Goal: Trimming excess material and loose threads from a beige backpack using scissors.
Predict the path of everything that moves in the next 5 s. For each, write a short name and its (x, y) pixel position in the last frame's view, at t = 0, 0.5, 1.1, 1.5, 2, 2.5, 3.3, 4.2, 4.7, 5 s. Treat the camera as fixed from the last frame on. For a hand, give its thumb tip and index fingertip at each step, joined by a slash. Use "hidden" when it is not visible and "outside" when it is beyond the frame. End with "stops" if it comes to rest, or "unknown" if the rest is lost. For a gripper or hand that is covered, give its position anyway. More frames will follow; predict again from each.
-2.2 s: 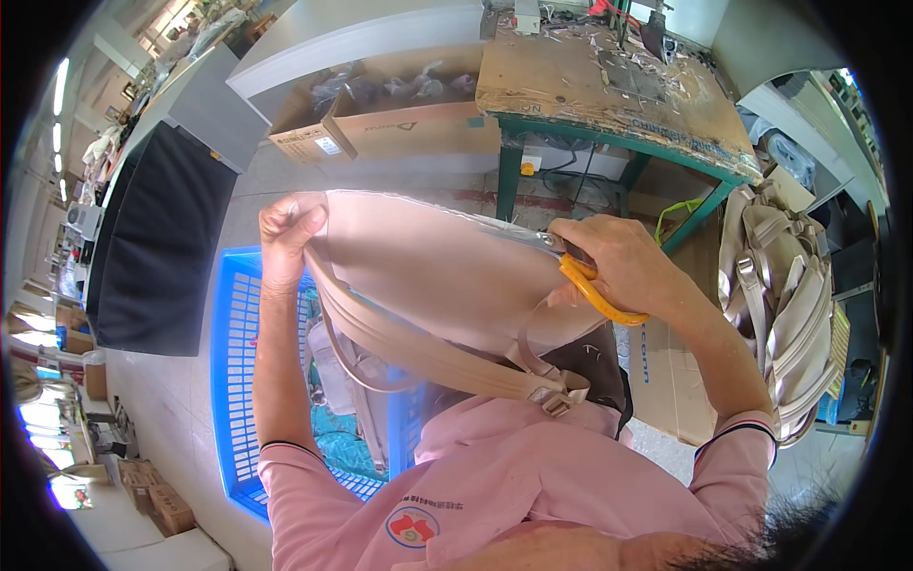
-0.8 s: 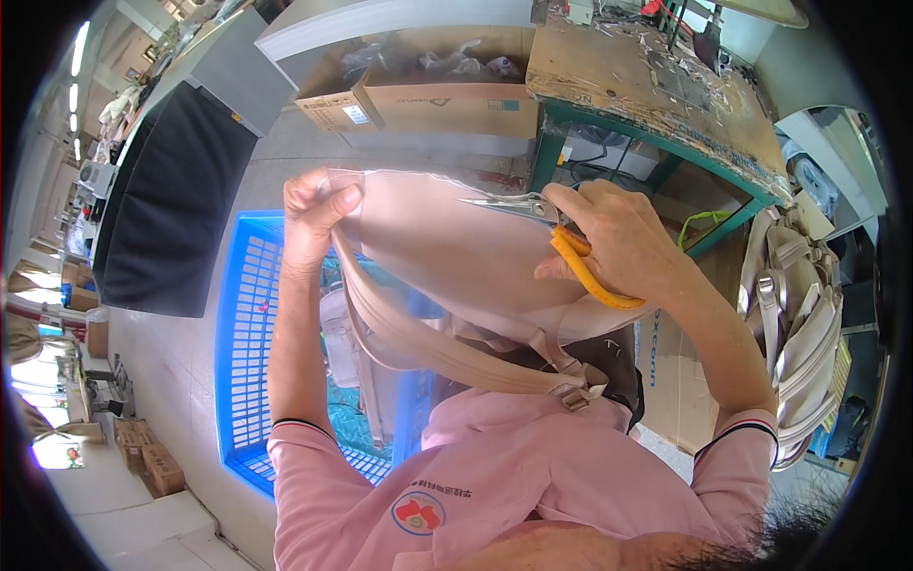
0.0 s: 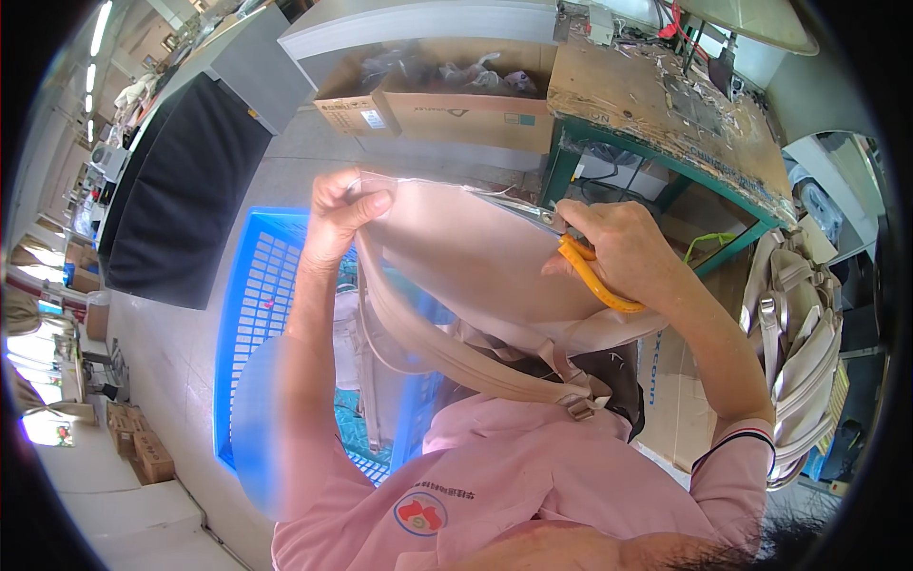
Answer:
beige backpack: (471, 271) (471, 273) (471, 271) (490, 278) (497, 281) (515, 279) (586, 281) (636, 211) (642, 184) (643, 178)
yellow-handled scissors: (565, 237) (553, 230) (550, 230) (540, 201) (542, 199) (563, 198) (650, 193) (725, 208) (733, 171) (736, 163)
left hand: (391, 201)/(392, 184) (397, 202)/(396, 190) (389, 205)/(387, 183) (417, 193)/(411, 168) (437, 198)/(429, 172) (469, 184)/(466, 164) (585, 187)/(562, 104) (645, 101)/(633, 83) (674, 67)/(660, 60) (677, 62)/(668, 57)
right hand: (555, 275)/(570, 224) (535, 266)/(552, 216) (539, 265)/(550, 214) (533, 252)/(534, 174) (534, 248)/(537, 177) (549, 237)/(566, 181) (645, 225)/(656, 167) (690, 216)/(702, 191) (710, 164)/(708, 152) (709, 159)/(706, 146)

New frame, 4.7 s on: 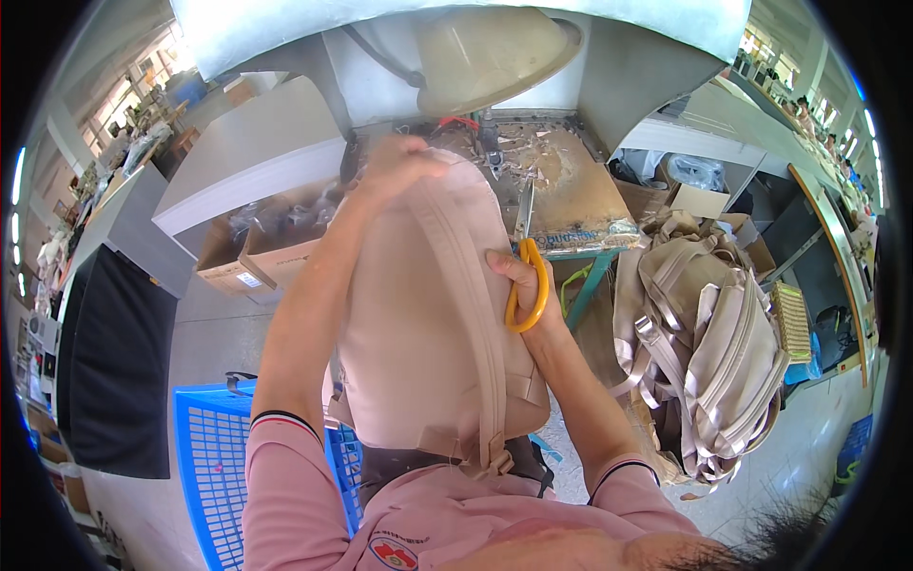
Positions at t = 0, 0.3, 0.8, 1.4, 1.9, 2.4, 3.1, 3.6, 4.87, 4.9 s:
beige backpack: (435, 307) (434, 301) (433, 320) (391, 284) (372, 325) (259, 366) (162, 352) (186, 330) (263, 402) (272, 403)
yellow-handled scissors: (525, 246) (527, 235) (536, 279) (562, 286) (455, 253) (272, 282) (428, 318) (361, 332) (284, 319) (284, 321)
left hand: (438, 170)/(429, 166) (441, 161)/(433, 160) (467, 189)/(455, 186) (272, 169)/(265, 166) (269, 282)/(243, 234) (216, 355)/(212, 314) (86, 398)/(82, 371) (95, 399)/(108, 371) (191, 424)/(155, 400) (224, 420)/(184, 388)
right hand: (491, 259)/(496, 239) (490, 252)/(492, 233) (504, 287)/(509, 271) (524, 296)/(538, 272) (412, 297)/(422, 231) (229, 314)/(218, 251) (398, 320)/(413, 285) (339, 349)/(342, 317) (294, 361)/(268, 324) (297, 364)/(270, 329)

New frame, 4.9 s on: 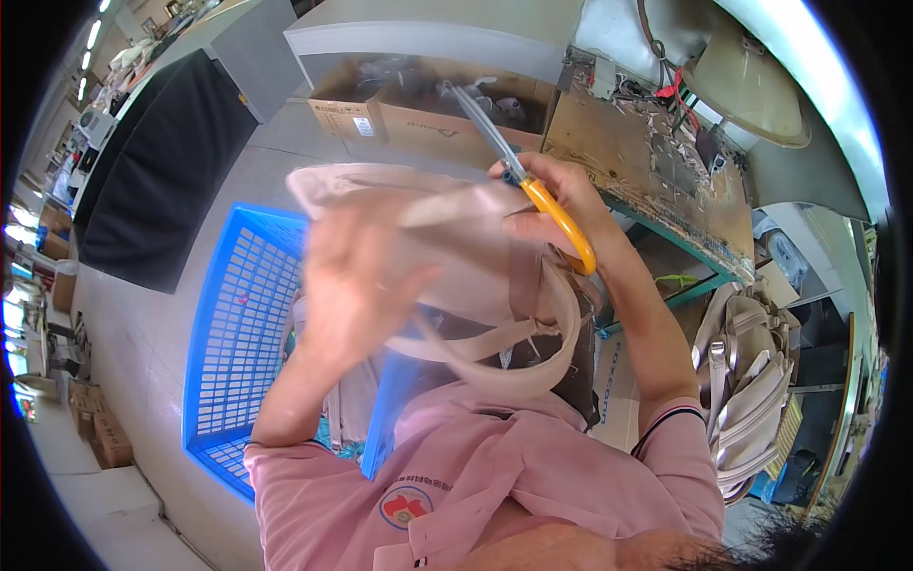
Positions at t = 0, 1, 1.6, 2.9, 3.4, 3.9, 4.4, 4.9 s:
beige backpack: (454, 254) (466, 306) (483, 307) (499, 310) (493, 312) (494, 316) stops
yellow-handled scissors: (525, 178) (556, 258) (601, 221) (615, 303) (615, 305) (617, 307) (617, 310) (624, 307)
left hand: (395, 251)/(367, 192) (457, 224)/(458, 208) (467, 253)/(461, 264) (479, 254)/(474, 262) (485, 258)/(482, 266) (500, 266)/(491, 271) (509, 274)/(504, 276) (517, 277)/(514, 276)
right hand: (514, 227)/(499, 178) (536, 299)/(523, 255) (567, 245)/(576, 205) (598, 336)/(614, 275) (607, 333)/(620, 290) (607, 329)/(621, 288) (606, 335)/(619, 296) (613, 329)/(620, 287)

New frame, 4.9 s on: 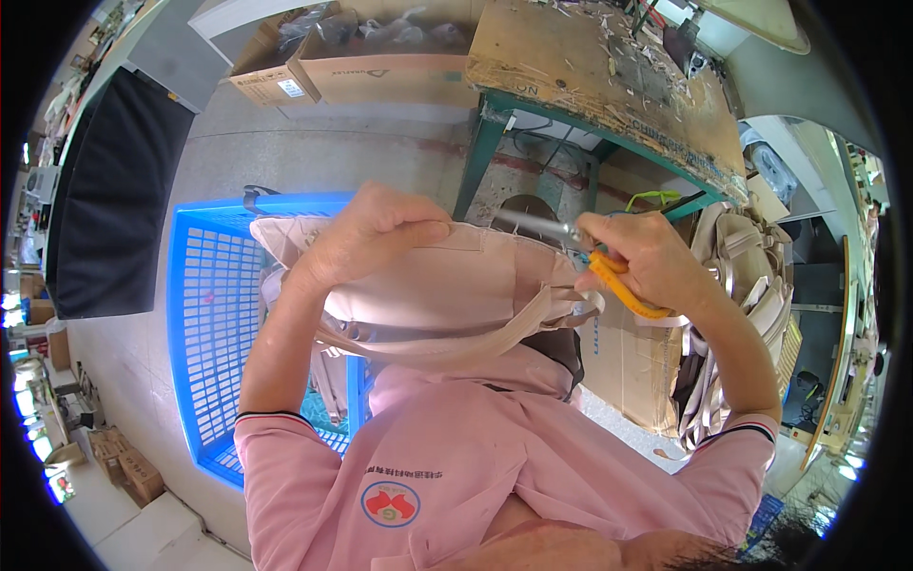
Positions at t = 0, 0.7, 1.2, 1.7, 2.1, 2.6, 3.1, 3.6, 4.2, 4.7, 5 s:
beige backpack: (431, 288) (430, 270) (440, 274) (433, 272) (429, 273) (423, 275) (416, 276) (411, 278) (406, 284) (403, 294) (397, 300)
yellow-handled scissors: (592, 251) (552, 235) (578, 232) (564, 226) (566, 240) (550, 233) (525, 229) (517, 227) (505, 236) (501, 234) (466, 251)
left hand: (444, 232)/(444, 230) (318, 216)/(308, 203) (317, 219)/(304, 211) (311, 224)/(297, 216) (309, 228)/(296, 218) (308, 234)/(294, 221) (308, 237)/(294, 230) (307, 240)/(292, 234) (307, 249)/(292, 239) (306, 265)/(286, 254) (306, 275)/(284, 261)
right hand: (581, 279)/(585, 226) (534, 272)/(536, 215) (578, 295)/(571, 208) (567, 285)/(560, 204) (560, 282)/(558, 221) (552, 282)/(547, 215) (527, 279)/(531, 208) (513, 271)/(518, 207) (497, 280)/(506, 221) (513, 291)/(491, 211) (468, 310)/(462, 235)

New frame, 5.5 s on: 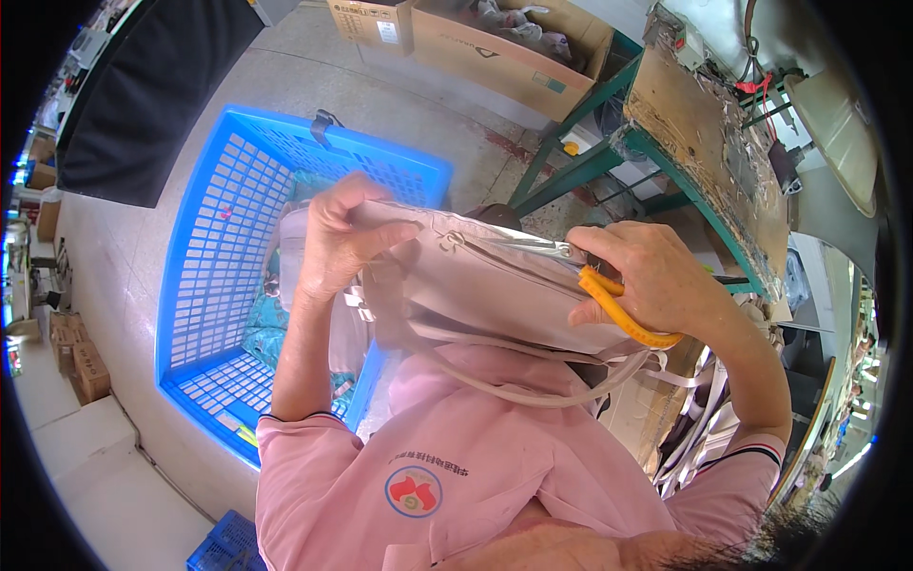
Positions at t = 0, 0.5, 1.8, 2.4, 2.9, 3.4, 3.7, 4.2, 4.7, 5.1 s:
beige backpack: (499, 293) (492, 295) hidden (478, 298) (477, 293) (474, 293) (466, 284) (473, 291) (460, 293) (464, 287)
yellow-handled scissors: (586, 267) (557, 257) (552, 265) (551, 267) (537, 259) (521, 250) (522, 244) (505, 239) stops
right hand: (573, 315)/(587, 244) (552, 308)/(563, 237) (537, 318)/(546, 245) (545, 327)/(551, 244) (525, 303)/(541, 231) (512, 293)/(529, 231) (517, 297)/(527, 231) (504, 299)/(499, 211) (504, 301)/(499, 215) (498, 307)/(495, 209)

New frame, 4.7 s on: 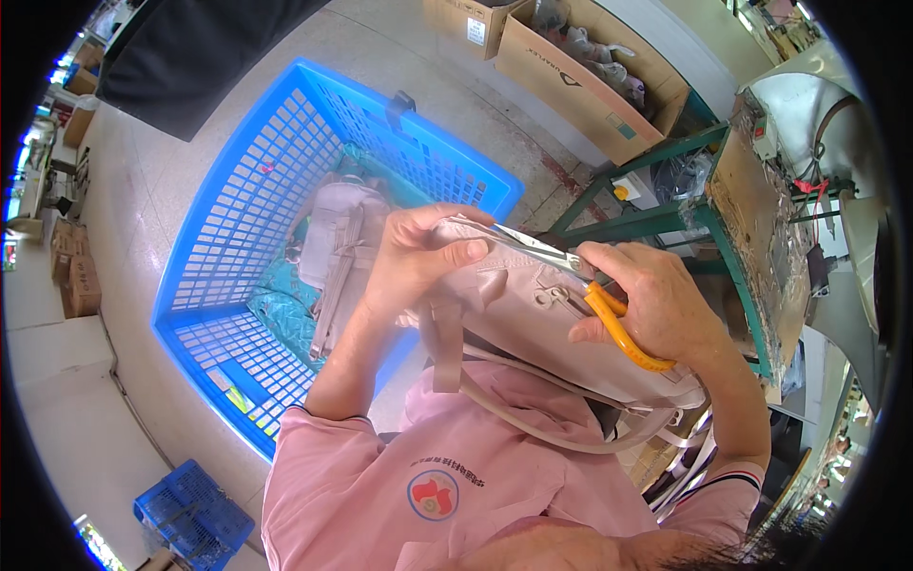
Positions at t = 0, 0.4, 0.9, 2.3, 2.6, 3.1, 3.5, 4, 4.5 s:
yellow-handled scissors: (591, 284) (598, 283) (599, 284) (580, 287) (578, 288) (572, 288) (569, 288) (592, 280) (569, 282)
left hand: (486, 248)/(485, 229) (484, 233)/(483, 243) (481, 250)/(482, 237) (478, 256)/(457, 236) (475, 260)/(456, 239) (476, 261)/(452, 239) (472, 258)/(456, 235) (483, 261)/(476, 243) (487, 262)/(476, 245)
right hand: (578, 342)/(593, 261) (579, 349)/(592, 254) (592, 348)/(597, 252) (568, 352)/(579, 262) (560, 345)/(584, 273) (553, 339)/(580, 268) (552, 336)/(584, 282) (573, 355)/(587, 252) (560, 353)/(567, 256)

